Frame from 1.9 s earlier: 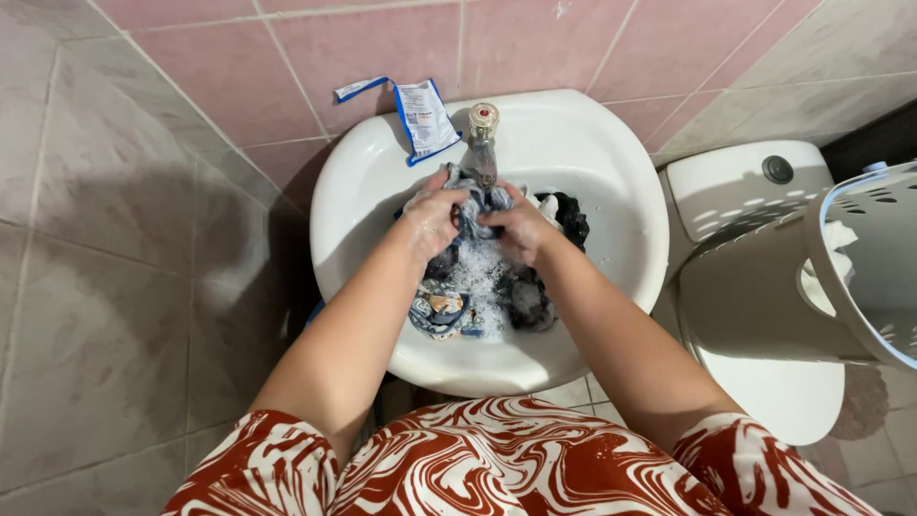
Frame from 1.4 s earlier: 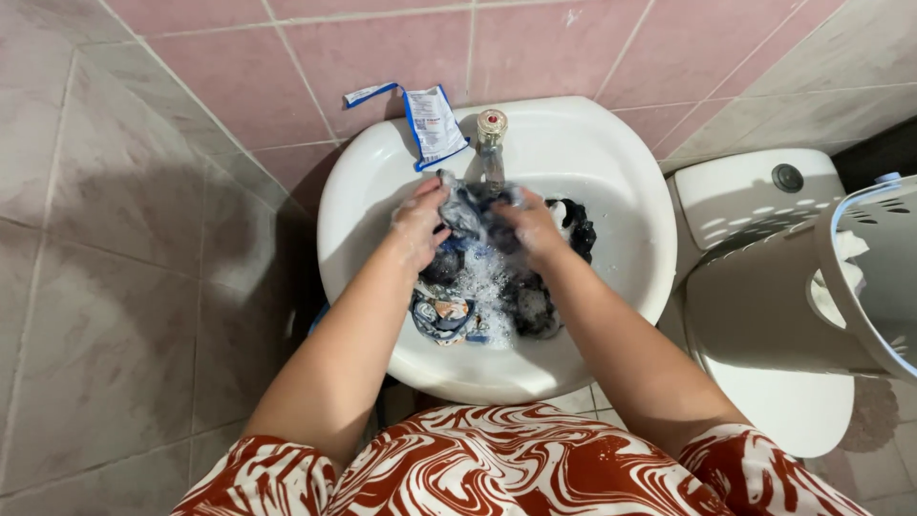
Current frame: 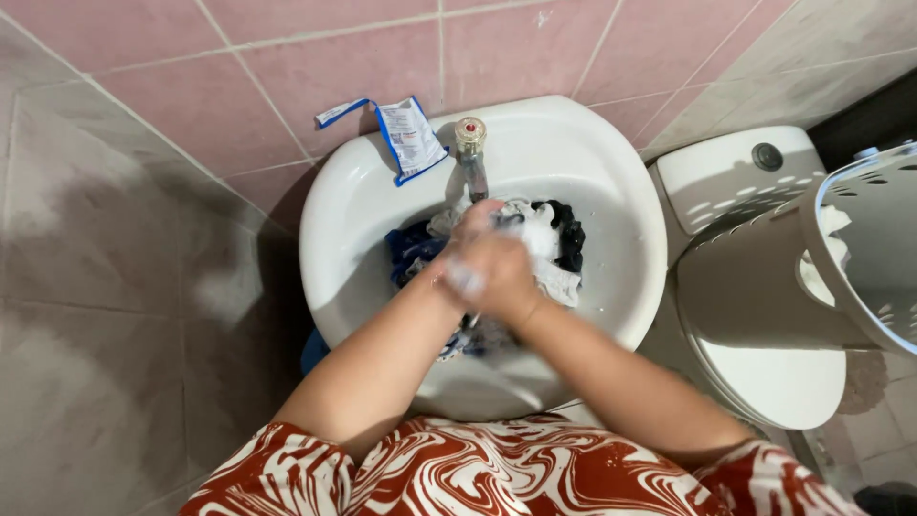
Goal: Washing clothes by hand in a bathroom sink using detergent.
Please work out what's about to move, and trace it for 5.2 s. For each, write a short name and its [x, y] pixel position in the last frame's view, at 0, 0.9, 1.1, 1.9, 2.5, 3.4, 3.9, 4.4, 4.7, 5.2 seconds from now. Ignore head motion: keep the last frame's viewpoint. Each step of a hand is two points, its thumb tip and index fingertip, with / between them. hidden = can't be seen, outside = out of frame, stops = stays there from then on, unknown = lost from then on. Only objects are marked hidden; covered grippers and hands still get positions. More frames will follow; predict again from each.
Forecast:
wet grey-blue garment: [487, 251] [478, 233] [490, 230] [516, 247] [487, 268] [494, 232] [479, 229] [490, 235] [483, 241] [498, 223]
left hand: [494, 205]/[512, 216] [444, 217]/[434, 202] [464, 214]/[455, 201] [489, 255]/[479, 243] [483, 197]/[506, 202] [491, 196]/[509, 205] [434, 198]/[437, 192] [476, 223]/[476, 212] [471, 224]/[461, 215] [438, 208]/[436, 205]
right hand: [457, 266]/[459, 258] [510, 216]/[504, 213] [525, 201]/[514, 201] [519, 228]/[512, 224] [495, 211]/[489, 219] [433, 266]/[446, 271] [532, 200]/[525, 198] [505, 211]/[499, 198] [510, 220]/[504, 214] [573, 185]/[550, 179]

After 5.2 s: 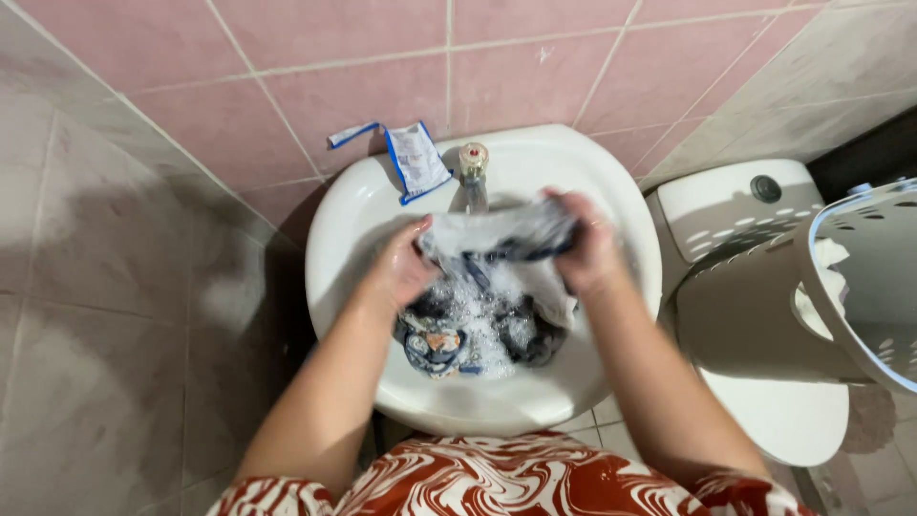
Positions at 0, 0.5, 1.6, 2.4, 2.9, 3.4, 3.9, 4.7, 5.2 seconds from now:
wet grey-blue garment: [496, 241] [474, 270] [453, 228] [438, 256] [445, 252] [426, 260] [446, 271] [482, 258] [500, 265]
left hand: [436, 226]/[434, 224] [462, 218]/[486, 240] [373, 202]/[378, 206] [442, 227]/[439, 213] [427, 235]/[404, 237] [369, 230]/[391, 225] [433, 207]/[458, 213] [435, 208]/[454, 223] [475, 240]/[488, 220]
right hand: [567, 203]/[545, 197] [440, 229]/[455, 238] [521, 168]/[500, 182] [440, 226]/[426, 218] [463, 209]/[455, 206] [455, 212]/[438, 220] [417, 239]/[426, 243] [527, 197]/[529, 220] [513, 228]/[504, 227]

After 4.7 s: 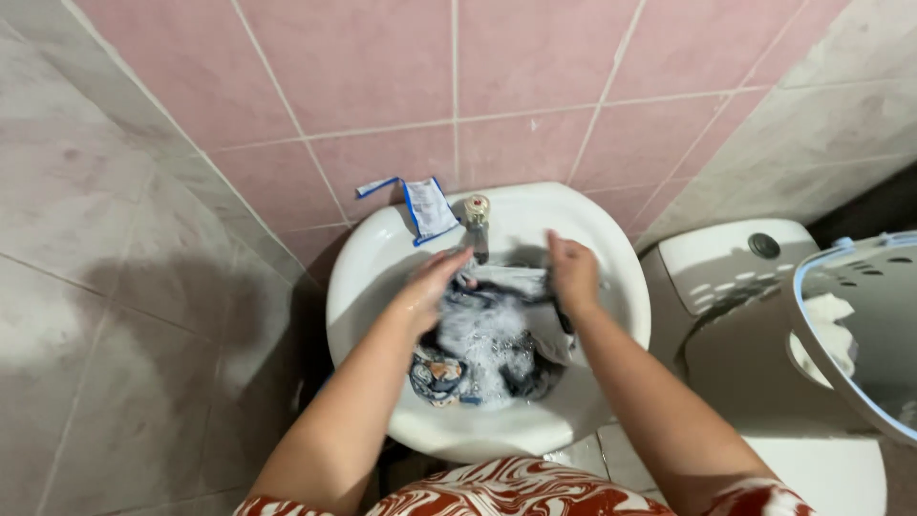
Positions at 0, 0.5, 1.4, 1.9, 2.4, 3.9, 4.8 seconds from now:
wet grey-blue garment: [497, 294] [512, 303] [545, 277] [517, 312] [499, 308] [500, 274] [479, 279]
left hand: [457, 245]/[472, 260] [490, 278]/[502, 260] [478, 256]/[491, 256] [507, 274]/[526, 292] [488, 255]/[501, 268] [453, 259]/[444, 254] [423, 240]/[431, 238]
right hand: [540, 239]/[541, 260] [524, 269]/[515, 267] [640, 212]/[611, 218] [503, 273]/[494, 269] [483, 272]/[481, 277] [581, 224]/[569, 218] [533, 244]/[520, 243]

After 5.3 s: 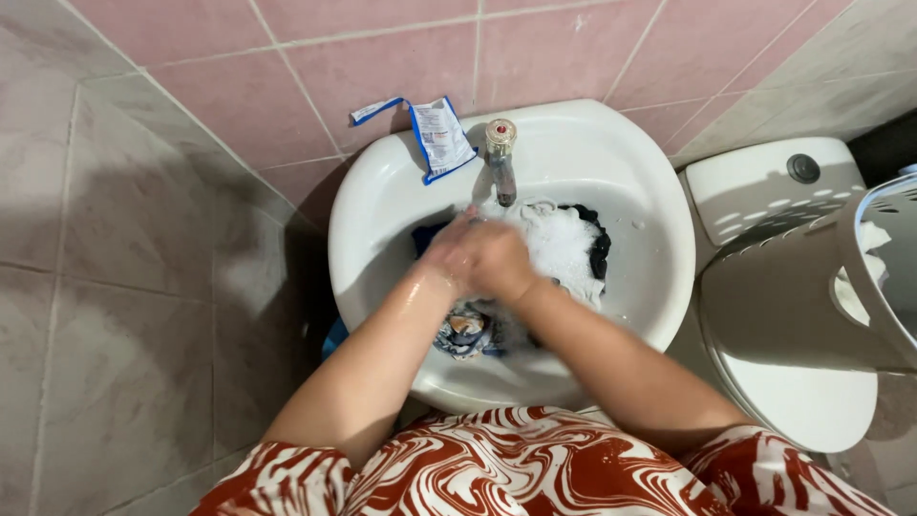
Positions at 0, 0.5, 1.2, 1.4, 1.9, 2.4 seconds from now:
wet grey-blue garment: [487, 265] [508, 260] [486, 232] [471, 248] [482, 248] [462, 215]
left hand: [476, 218]/[491, 222] [499, 208]/[515, 228] [415, 208]/[419, 195] [395, 212]/[399, 210] [499, 236]/[491, 215] [473, 186]/[472, 181]
right hand: [437, 262]/[453, 260] [513, 189]/[522, 213] [558, 199]/[552, 193] [534, 207]/[526, 212] [507, 196]/[492, 198] [484, 196]/[478, 187]

